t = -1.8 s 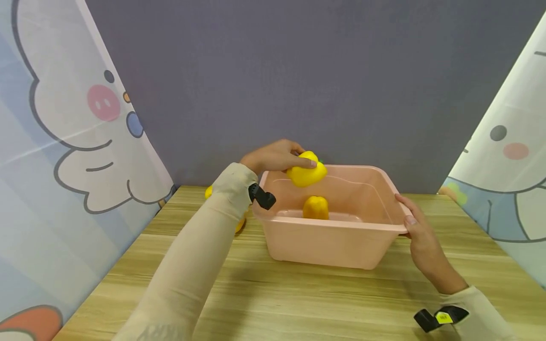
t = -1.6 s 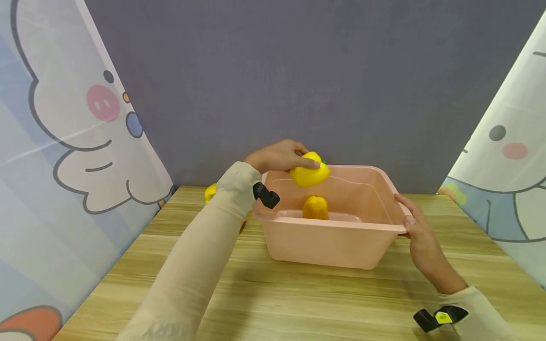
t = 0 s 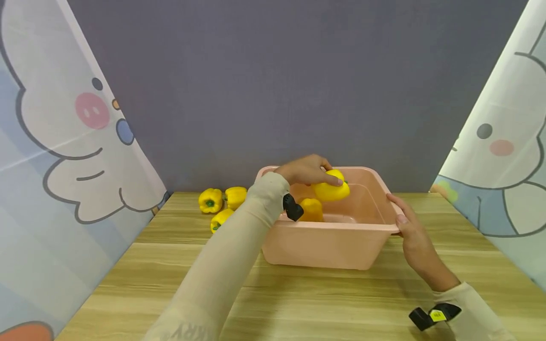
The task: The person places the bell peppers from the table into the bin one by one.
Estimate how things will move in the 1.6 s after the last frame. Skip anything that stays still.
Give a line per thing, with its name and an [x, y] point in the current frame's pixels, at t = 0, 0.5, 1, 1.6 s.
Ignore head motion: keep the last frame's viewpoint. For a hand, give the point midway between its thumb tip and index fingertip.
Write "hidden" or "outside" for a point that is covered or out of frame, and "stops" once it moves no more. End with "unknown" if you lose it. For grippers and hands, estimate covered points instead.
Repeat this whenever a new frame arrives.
yellow bell pepper: [330, 186] [335, 187] [338, 190] [351, 221]
left hand: [340, 180] [344, 179] [348, 181] [348, 162]

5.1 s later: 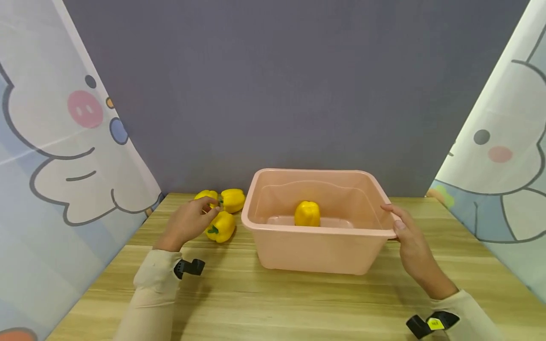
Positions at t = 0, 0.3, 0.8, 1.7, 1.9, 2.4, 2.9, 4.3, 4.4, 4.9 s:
left hand: [215, 209] [210, 211] [208, 215] [210, 213] [210, 213] [215, 214] [219, 219] [220, 227] stops

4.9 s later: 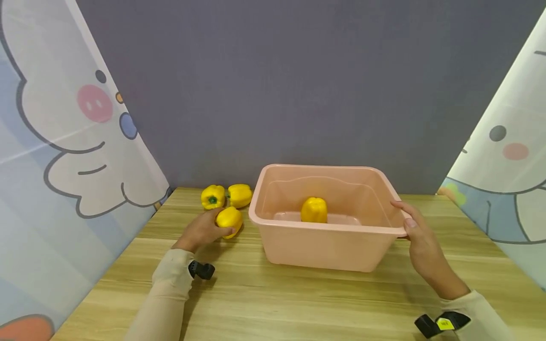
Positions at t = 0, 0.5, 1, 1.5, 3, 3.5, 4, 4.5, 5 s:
yellow bell pepper: [229, 222] [229, 222] [229, 222] [229, 221] [229, 208] [230, 205] [229, 202] [230, 200] [230, 197]
left hand: [227, 223] [227, 224] [227, 223] [227, 221] [226, 208] [228, 204] [223, 199] [224, 196] [224, 192]

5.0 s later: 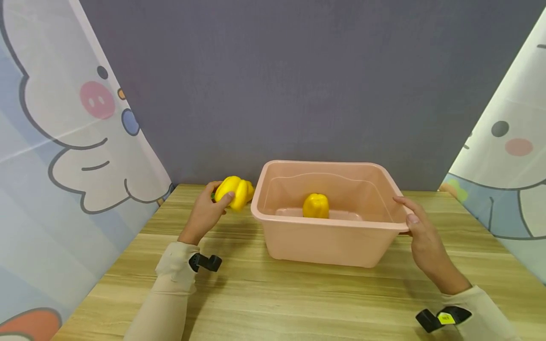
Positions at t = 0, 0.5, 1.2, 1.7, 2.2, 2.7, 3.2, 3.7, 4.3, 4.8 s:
yellow bell pepper: [232, 193] [233, 189] [238, 184] [242, 181] [249, 181] [257, 180] [264, 181] [266, 180] [269, 178] [276, 177]
left hand: [226, 188] [227, 183] [231, 178] [237, 177] [245, 177] [254, 177] [259, 178] [263, 177] [267, 173] [274, 170]

